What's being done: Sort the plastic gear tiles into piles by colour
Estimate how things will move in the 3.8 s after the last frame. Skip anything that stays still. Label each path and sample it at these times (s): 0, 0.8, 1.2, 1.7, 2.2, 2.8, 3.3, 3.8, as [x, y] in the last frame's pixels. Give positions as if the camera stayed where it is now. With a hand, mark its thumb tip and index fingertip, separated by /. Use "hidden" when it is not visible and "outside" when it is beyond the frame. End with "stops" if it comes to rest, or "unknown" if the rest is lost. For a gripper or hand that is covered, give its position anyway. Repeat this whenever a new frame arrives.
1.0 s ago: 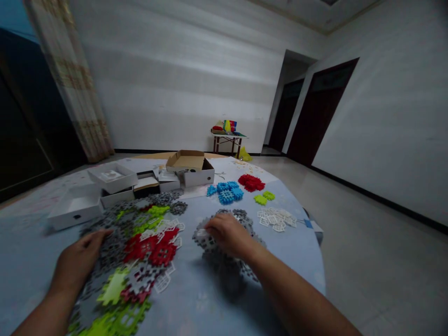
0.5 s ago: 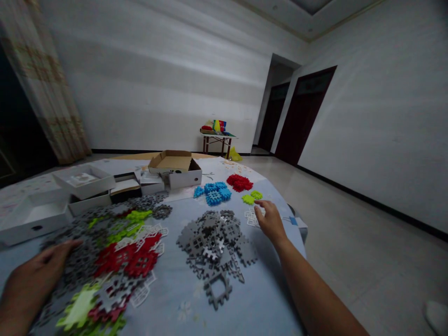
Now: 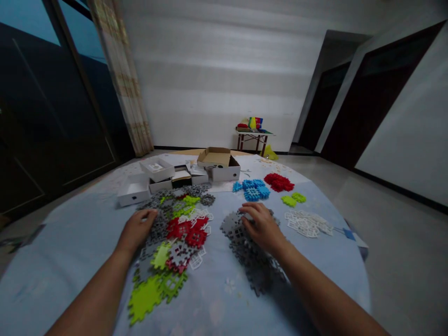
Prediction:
white window-frame piece: [195, 261] [195, 261] [195, 261] [195, 261] [195, 261] [195, 261] [208, 230] hidden
left hand: [158, 211]/[159, 213] [196, 259]/[199, 260] unknown
right hand: [245, 219]/[239, 211] [269, 220]/[263, 214] [272, 216]/[267, 211] [274, 214]/[269, 209] [273, 214]/[268, 209] stops

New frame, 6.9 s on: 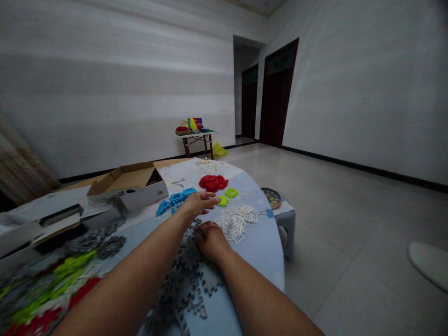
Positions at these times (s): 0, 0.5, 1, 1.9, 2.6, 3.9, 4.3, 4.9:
red square gear tile: [93, 321] [93, 321] [93, 321] [95, 314] [142, 277] [208, 180] [206, 178] [198, 182]
left hand: [220, 200]/[215, 198] [111, 247]/[111, 245] [78, 310]/[84, 304] [79, 325]/[77, 325] [127, 291]/[129, 286] unknown
right hand: [198, 236]/[194, 230] [199, 237]/[195, 233] [200, 238]/[196, 234] [199, 238]/[196, 234] [164, 261]/[164, 245] [210, 180]/[213, 179] [205, 180]/[208, 178] [205, 185]/[203, 183]

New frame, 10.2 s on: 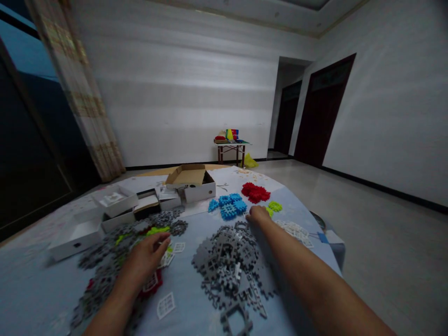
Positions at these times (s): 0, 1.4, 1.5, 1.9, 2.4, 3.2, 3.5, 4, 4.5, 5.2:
white window-frame piece: [166, 305] [176, 266] [184, 252] [243, 211] hidden hidden hidden hidden hidden hidden
white arched lattice piece: [178, 247] [178, 247] [178, 247] [178, 247] [178, 247] [179, 242] [209, 220] hidden hidden hidden
white window-frame piece: hidden hidden hidden hidden hidden hidden hidden hidden [168, 253] [159, 245]
left hand: [170, 239]/[170, 237] [182, 268]/[177, 270] [189, 249]/[184, 250] [249, 208]/[240, 207] [212, 211]/[204, 211] [176, 249]/[179, 244] [215, 218]/[206, 224] [249, 204]/[241, 204] [173, 258]/[172, 253] [160, 248]/[156, 252]
right hand: [247, 218]/[250, 215] [230, 247]/[224, 244] [232, 247]/[226, 243] [235, 248]/[232, 233] [234, 248]/[232, 235] [236, 247]/[232, 235] [235, 247]/[231, 235] [236, 248]/[231, 237] stops

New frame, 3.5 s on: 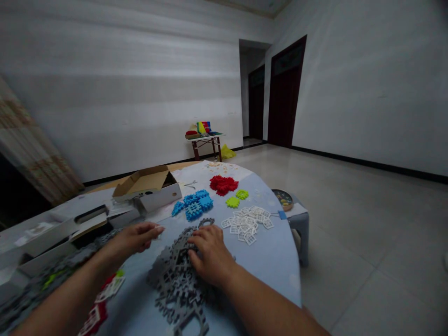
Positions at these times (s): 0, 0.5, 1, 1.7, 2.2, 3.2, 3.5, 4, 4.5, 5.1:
white window-frame piece: hidden hidden [114, 282] [101, 277] [130, 251] hidden hidden hidden hidden hidden
white window-frame piece: hidden hidden hidden [93, 301] [93, 301] [93, 301] [99, 301] [108, 266] [223, 227] [257, 255]
left hand: [166, 229]/[160, 236] [203, 204]/[200, 204] [121, 286]/[124, 279] [100, 281]/[99, 285] [133, 251]/[131, 253] [114, 279]/[115, 278] [104, 305]/[97, 315] [111, 266]/[115, 268] [219, 215]/[217, 212] [24, 300]/[31, 294]

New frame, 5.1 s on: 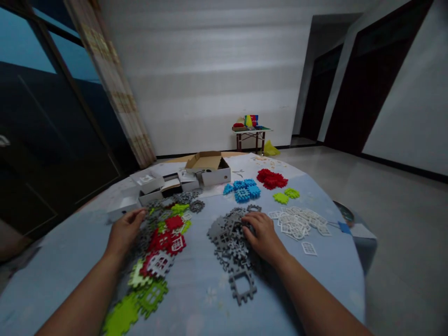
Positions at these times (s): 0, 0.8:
left hand: [150, 212]/[150, 210] [132, 223]/[137, 222]
right hand: [245, 228]/[242, 220] [170, 299]/[161, 294]

